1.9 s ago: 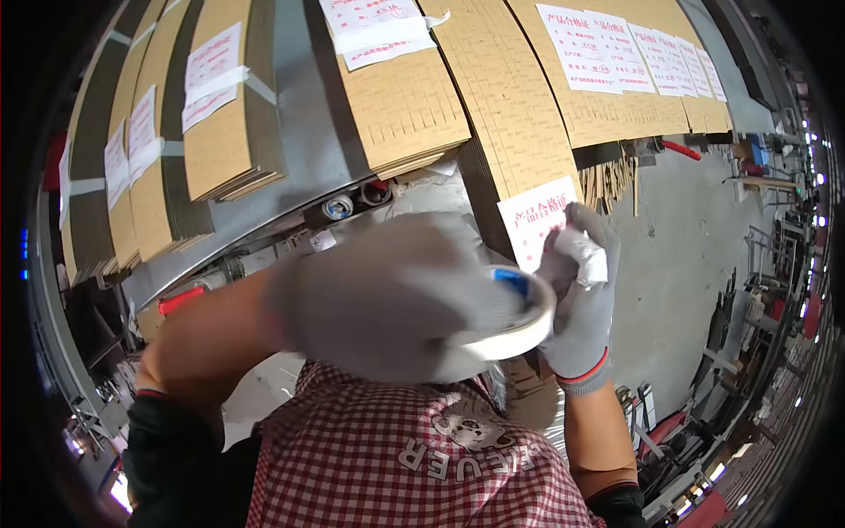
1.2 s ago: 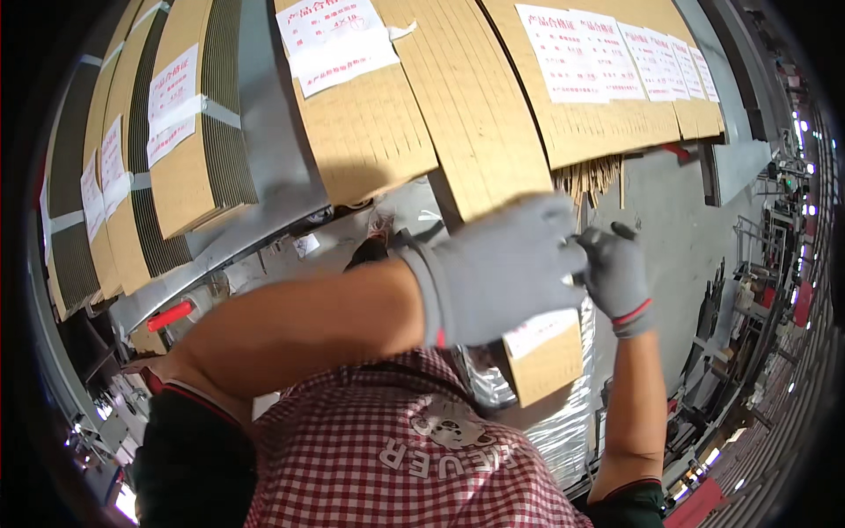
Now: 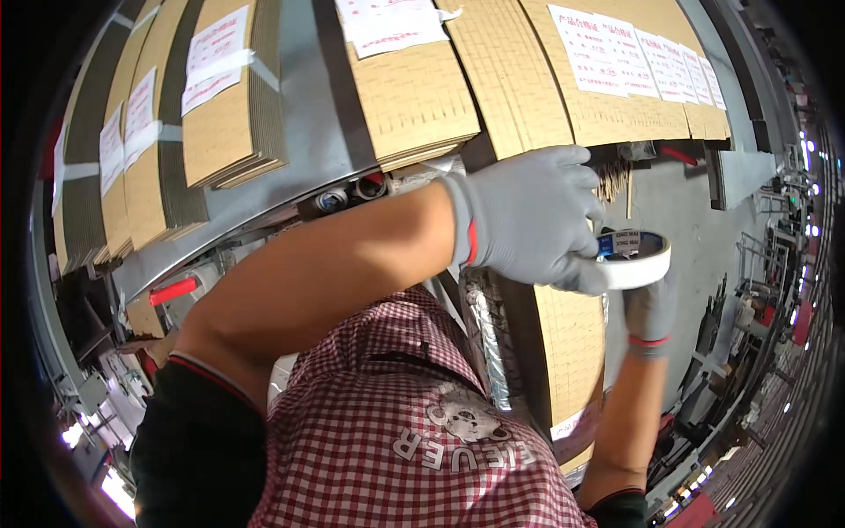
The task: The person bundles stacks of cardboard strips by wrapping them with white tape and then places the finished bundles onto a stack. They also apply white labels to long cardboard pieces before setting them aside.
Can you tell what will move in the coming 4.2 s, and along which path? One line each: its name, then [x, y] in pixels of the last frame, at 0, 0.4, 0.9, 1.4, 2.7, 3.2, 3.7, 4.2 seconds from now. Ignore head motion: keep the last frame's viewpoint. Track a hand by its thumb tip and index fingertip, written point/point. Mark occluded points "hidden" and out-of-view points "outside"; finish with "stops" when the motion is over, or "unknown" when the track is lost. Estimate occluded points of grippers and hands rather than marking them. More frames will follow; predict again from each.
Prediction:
roll of white tape: [631, 257] [647, 259] [665, 260] [458, 283] [598, 280] [561, 233] [475, 258] [507, 338]
bundle of cardboard strips: [544, 198] [543, 182] [536, 231] [531, 201] [552, 368] [552, 368] [552, 368] [523, 390]
left hand: [583, 292]/[573, 246] [544, 286]/[589, 267] [426, 342]/[406, 334] [419, 321]/[405, 288] [535, 337]/[530, 320] [484, 294]/[484, 283] [477, 282]/[499, 261] [556, 332]/[526, 302]
right hand: [639, 260]/[619, 236] [592, 239]/[594, 240] [676, 266]/[661, 243] [499, 288]/[565, 219] [623, 343]/[616, 318] [553, 273]/[550, 238] [568, 231]/[556, 213] [524, 280]/[558, 232]

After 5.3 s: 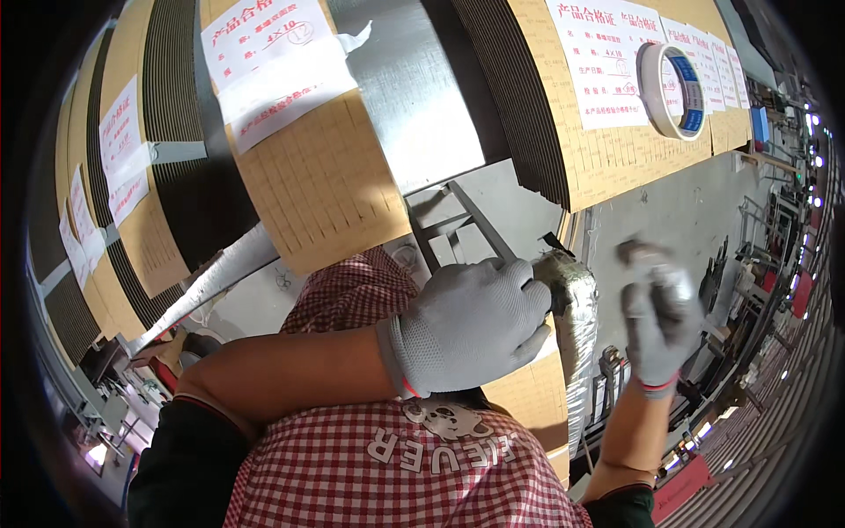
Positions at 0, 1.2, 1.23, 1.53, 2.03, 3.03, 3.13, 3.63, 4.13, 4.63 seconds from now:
roll of white tape: [672, 91] [672, 91] [672, 91] [672, 91] [672, 91] [672, 91] [672, 91] [672, 91] [672, 91] [606, 31]
bundle of cardboard strips: [531, 393] [524, 374] [525, 377] [513, 405] [534, 481] [471, 148] [428, 91] outside outside outside
foil-covered support stand: [573, 337] [573, 337] [573, 337] [573, 337] [573, 337] [573, 337] [573, 337] [573, 337] [548, 321] [557, 312]
left hand: [530, 336]/[515, 300] [492, 369]/[500, 267] [494, 367]/[500, 267] [474, 425]/[538, 288] outside/[562, 444] outside outside outside [619, 49]/[594, 30] outside
right hand: [626, 288]/[639, 257] [517, 361]/[515, 245] [515, 356]/[519, 241] [521, 472]/[563, 382] [503, 491]/[564, 462] [500, 411]/[576, 393] [485, 393]/[575, 366] [566, 310]/[619, 268] [606, 311]/[592, 299] [610, 311]/[594, 296]

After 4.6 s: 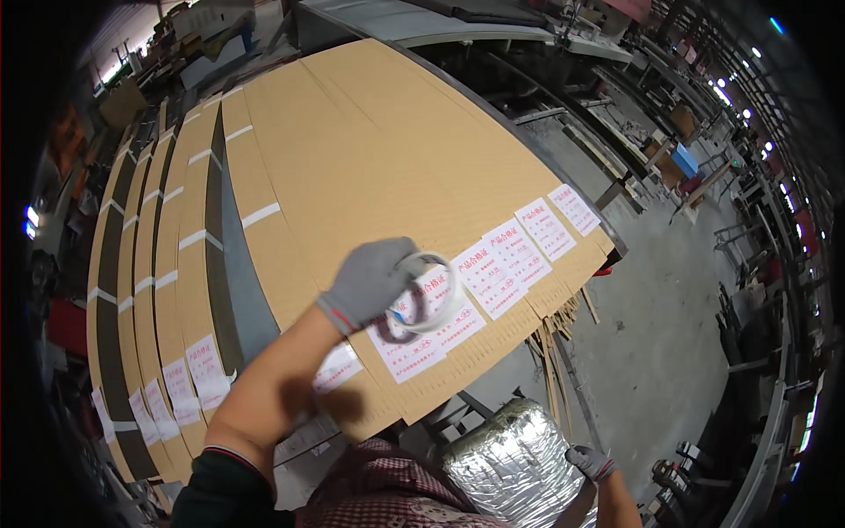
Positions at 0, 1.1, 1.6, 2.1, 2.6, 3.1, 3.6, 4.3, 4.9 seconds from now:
roll of white tape: [420, 293] [380, 276] [435, 482] [511, 499] [466, 489] [432, 478] [548, 418] [543, 417] [469, 471]
bundle of cardboard strips: [314, 211] [328, 264] [373, 351] [408, 397] [408, 397] [411, 393] [405, 380] [452, 421] [418, 374]
foil-covered support stand: [518, 473] [549, 526] stops
left hand: [416, 267]/[410, 261] [379, 262]/[378, 255] [432, 456]/[425, 445] [488, 479]/[475, 468] [445, 454]/[444, 447] [425, 501]/[411, 488] [482, 477]/[502, 433] [427, 505]/[417, 505] [476, 455]/[480, 428]
right hand: [561, 454]/[558, 447] [466, 415]/[459, 399] [492, 471]/[484, 440] [532, 524]/[527, 507] [499, 419]/[488, 411] [462, 463]/[472, 419] [522, 439]/[537, 432] [531, 443]/[523, 433] [491, 443]/[492, 419]

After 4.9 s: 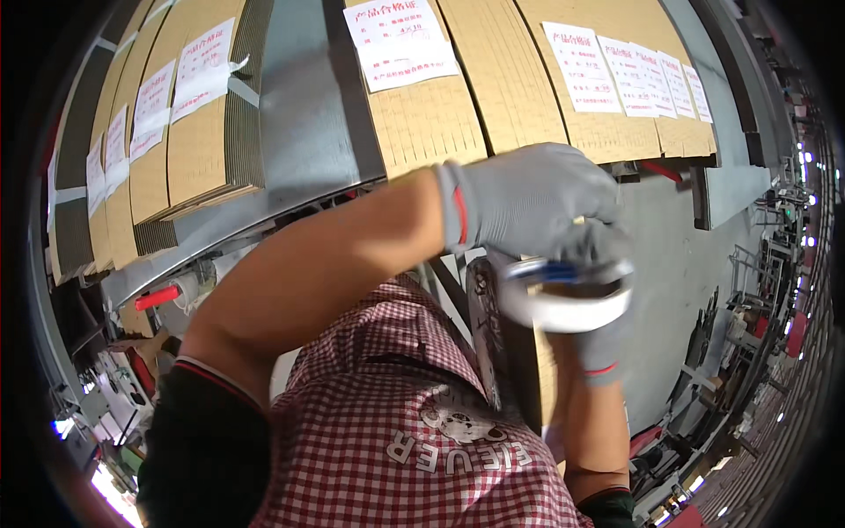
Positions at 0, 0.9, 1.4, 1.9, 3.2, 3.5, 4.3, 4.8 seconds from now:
roll of white tape: [565, 293] [570, 348] [572, 381] [467, 259] [642, 231] [478, 265] [620, 290] [595, 89]
bundle of cardboard strips: [526, 139] [543, 200] [558, 234] [522, 196] [544, 326] [544, 326] [548, 352] [578, 368]
left hand: [613, 263]/[603, 233] [566, 296]/[587, 293] [484, 392]/[469, 380] [452, 273]/[443, 267] [458, 308]/[443, 306] [475, 272]/[480, 256] [564, 313]/[574, 262] [496, 235]/[509, 197]
right hand: [578, 271]/[574, 244] [569, 236]/[570, 228] [603, 368]/[594, 329] [519, 290]/[559, 218] [602, 269]/[595, 252] [549, 259]/[563, 204] [608, 307]/[623, 298] [637, 152]/[645, 136]

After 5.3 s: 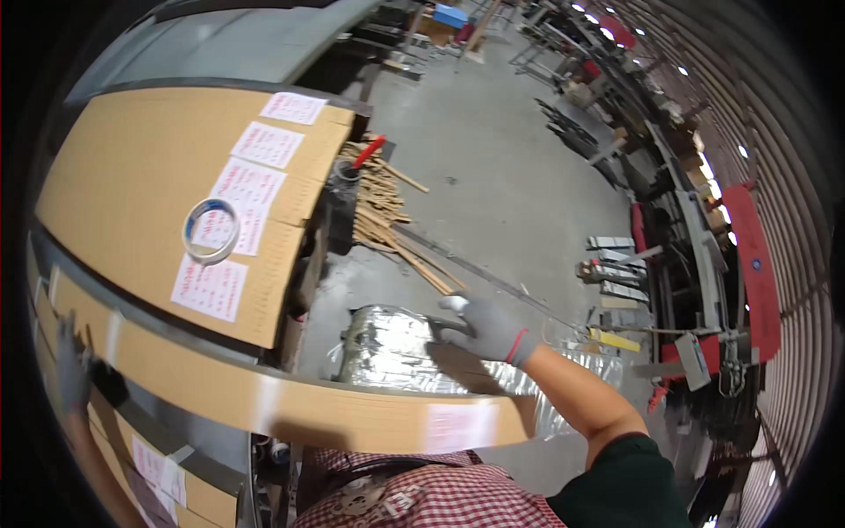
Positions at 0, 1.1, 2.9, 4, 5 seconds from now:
roll of white tape: [211, 230] [216, 272] hidden [399, 244] [389, 367]
bundle of cardboard strips: [251, 396] [190, 363] stops
bundle of cardboard strips: [139, 257] [144, 264] [240, 319] [302, 320] [290, 321]
left hand: [89, 342]/[81, 317] [175, 238]/[178, 244] [321, 361]/[322, 347] [409, 353]/[393, 344] [373, 425]/[351, 433]
right hand: [442, 336]/[441, 307] [294, 323]/[289, 307] [328, 359]/[296, 317] [388, 289]/[364, 295] [341, 357]/[317, 306]

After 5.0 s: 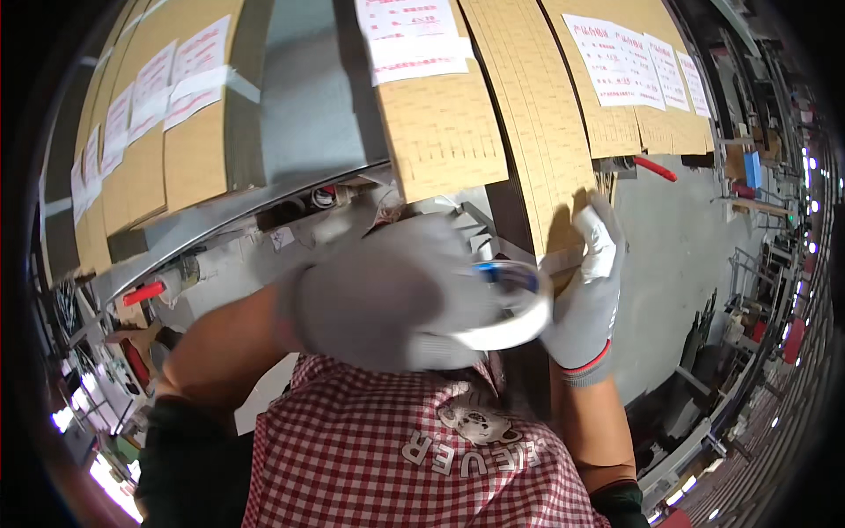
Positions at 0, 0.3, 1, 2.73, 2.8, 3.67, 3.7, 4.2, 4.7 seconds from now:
roll of white tape: [499, 304] [639, 250] hidden [633, 256] [628, 254] [665, 222] [650, 202] [591, 246] [487, 312]
bundle of cardboard strips: [548, 178] [551, 185] [548, 185] [550, 197] [543, 192] [559, 284] [559, 284] [559, 284] [532, 262]
left hand: [466, 349]/[437, 327] [597, 278]/[583, 236] [533, 305]/[610, 231] [588, 281]/[583, 236] [578, 282]/[585, 230] [445, 307]/[426, 315] [431, 279]/[413, 291] [482, 260]/[493, 206] [464, 360]/[447, 322]
right hand: [528, 263]/[583, 208] [693, 254]/[669, 225] [582, 229]/[586, 229] [664, 250]/[651, 242] [623, 289]/[638, 279] [651, 244]/[640, 223] [643, 220]/[632, 202] [562, 217]/[552, 201] [516, 268]/[569, 206]

